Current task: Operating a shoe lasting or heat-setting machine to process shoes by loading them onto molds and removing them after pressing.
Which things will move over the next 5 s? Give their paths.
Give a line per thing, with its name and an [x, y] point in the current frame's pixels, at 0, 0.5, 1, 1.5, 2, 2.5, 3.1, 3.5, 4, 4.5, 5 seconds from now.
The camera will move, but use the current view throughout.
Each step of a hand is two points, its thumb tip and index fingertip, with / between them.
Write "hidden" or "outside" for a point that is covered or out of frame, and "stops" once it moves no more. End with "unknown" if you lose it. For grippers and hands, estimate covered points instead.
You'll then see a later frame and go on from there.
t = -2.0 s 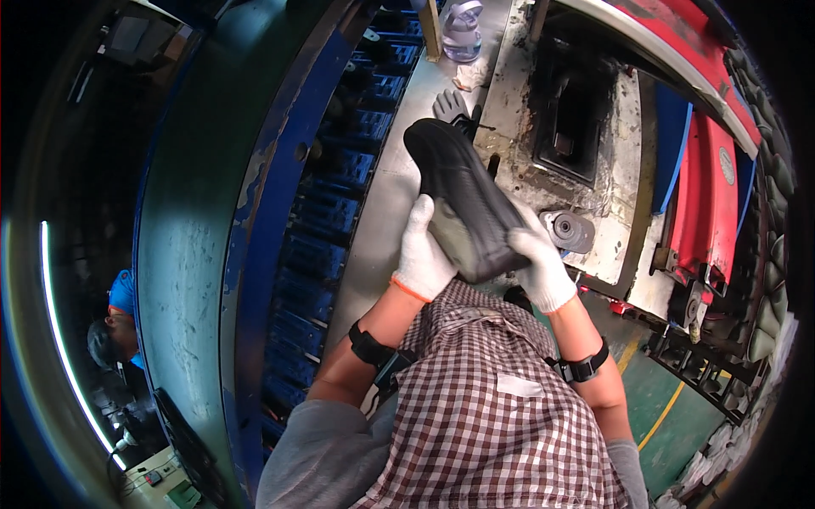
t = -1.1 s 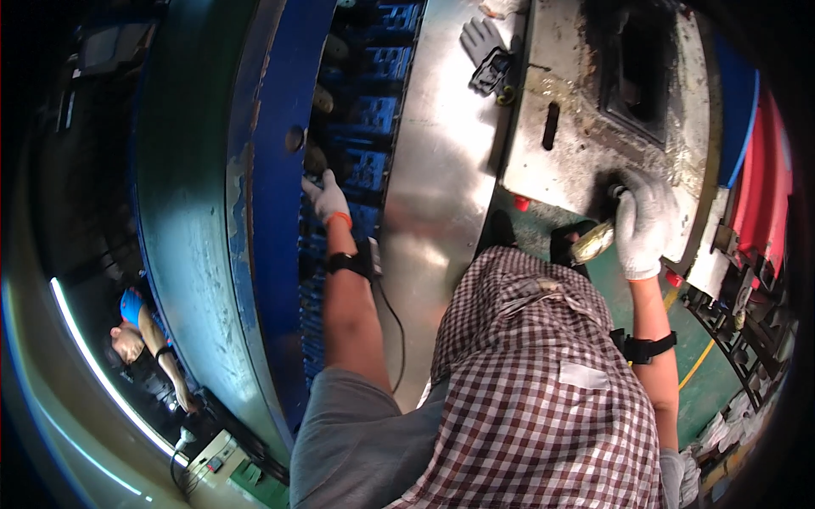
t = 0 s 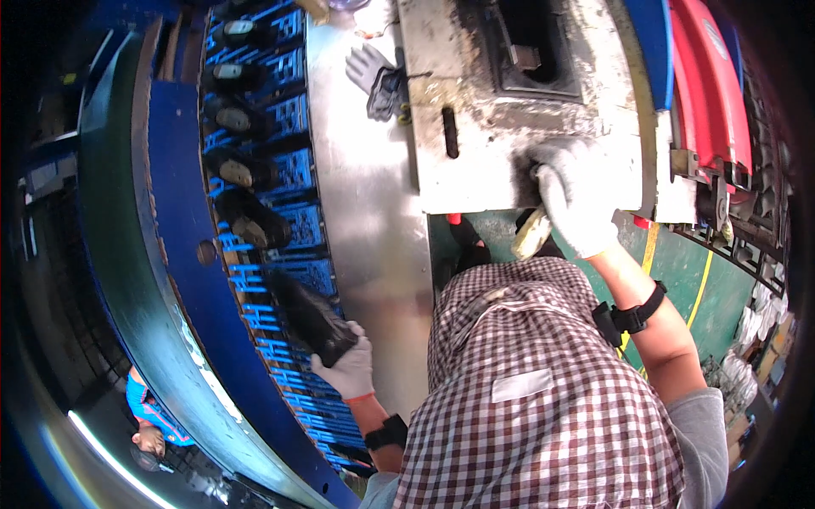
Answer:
black shoe on a green last: [309, 318] [529, 33] [532, 13] hidden hidden hidden hidden hidden hidden hidden hidden
black shoe on a green last: hidden hidden hidden hidden hidden hidden hidden hidden [694, 89] [712, 157] [695, 205]
red press lid with black handle: hidden hidden hidden outside [525, 0] outside stops
red press lid with black handle: [707, 95] [707, 95] [707, 95] [707, 95] [707, 95] [707, 95] [707, 95] [715, 77] hidden hidden hidden
metal latch with tape-wrapped lever: [545, 204] [545, 204] [545, 204] [545, 204] [582, 196] [646, 196] stops
metal latch with tape-wrapped lever: [722, 210] [722, 210] [722, 210] [722, 210] [722, 210] [722, 210] [702, 200] [712, 211] [708, 209] stops
left hand: [310, 354]/[328, 322] [454, 109]/[408, 55] unknown
right hand: [548, 173]/[541, 154] [529, 63]/[546, 5] [503, 51]/[516, 4] [600, 193]/[600, 187] [515, 221]/[484, 220] [662, 199]/[647, 190] [711, 228]/[703, 228] [708, 232]/[707, 225] [683, 101]/[698, 79] [742, 219]/[714, 171] [703, 239]/[666, 213]

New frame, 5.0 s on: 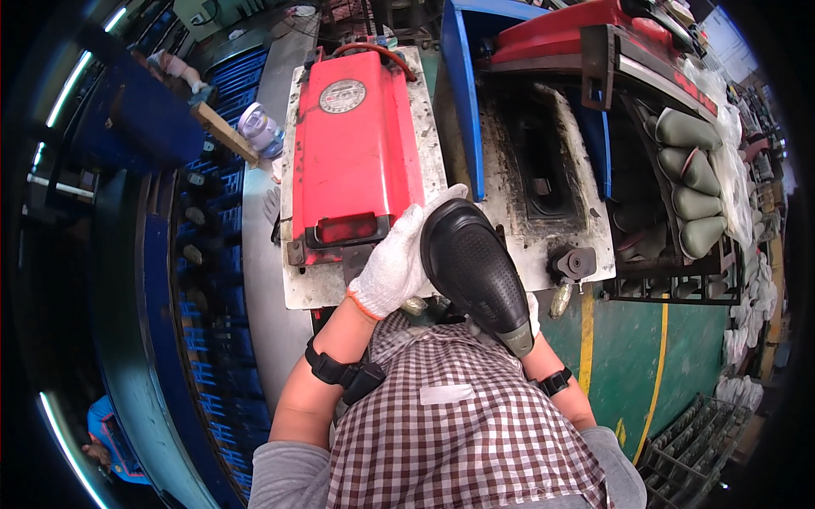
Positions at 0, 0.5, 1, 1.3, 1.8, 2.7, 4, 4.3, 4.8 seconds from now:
black shoe on a green last: [476, 272] [446, 292] [429, 303] [432, 306] [450, 278] [451, 268] [423, 281] [369, 279] [222, 332]
left hand: [414, 198]/[459, 192] [390, 242]/[433, 208] [371, 243]/[403, 233] [378, 241]/[402, 224] [350, 220]/[359, 196] [365, 231]/[361, 193] [402, 291]/[357, 225] [324, 288]/[382, 248] [271, 326]/[279, 303]
right hand: [531, 298]/[478, 287] [510, 311]/[470, 293] [506, 316]/[473, 293] [503, 313]/[467, 294] [537, 266]/[467, 276] [507, 268]/[471, 258] [493, 285]/[451, 282] [455, 293]/[428, 251] [360, 315]/[340, 278]

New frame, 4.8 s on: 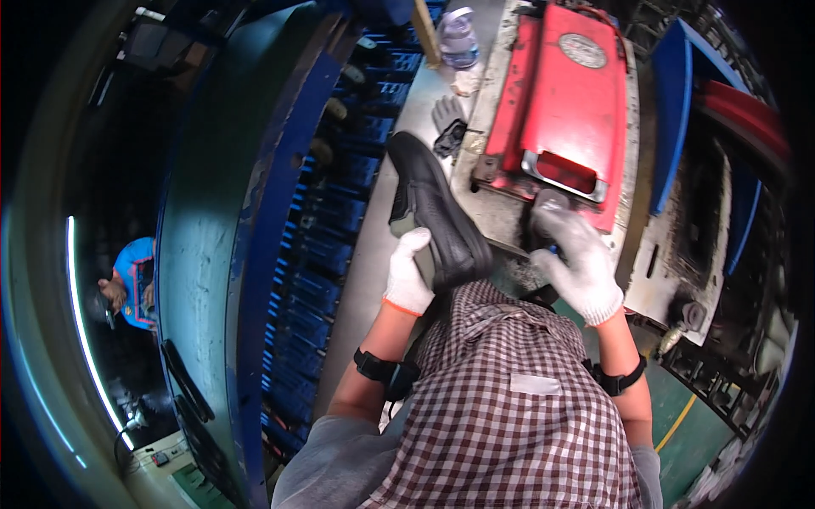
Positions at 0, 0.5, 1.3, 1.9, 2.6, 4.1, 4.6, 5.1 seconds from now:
black shoe on a green last: [437, 214] [324, 198] [319, 185] [319, 185] [319, 185] [319, 185] hidden hidden
black shoe on a green last: hidden hidden hidden hidden hidden [325, 277] [628, 196] [715, 204]
left hand: [423, 231]/[437, 211] [327, 195]/[321, 194] [390, 259]/[366, 232] [440, 192]/[428, 160] [575, 200]/[578, 186] [312, 292]/[337, 283] [587, 260]/[593, 228] unknown
right hand: [541, 264]/[542, 217] [563, 258]/[559, 232] [562, 259]/[572, 251] [552, 251]/[563, 245] [549, 249]/[563, 243] [574, 270]/[589, 251] [611, 288]/[650, 223] [701, 224]/[719, 206]

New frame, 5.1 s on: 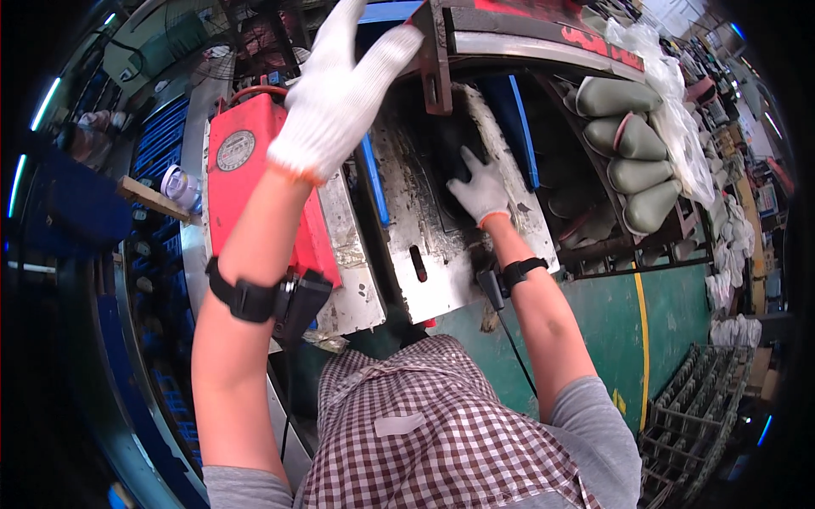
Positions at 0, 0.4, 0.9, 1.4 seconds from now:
red press lid with black handle: [528, 32] [508, 23] [472, 128] [447, 143]
left hand: [403, 37]/outside outside [500, 195]/[514, 161] [464, 250]/[483, 233]
right hand: [455, 181]/[466, 146] [441, 187]/[456, 152] [527, 278]/[522, 287] [507, 302]/[484, 305]

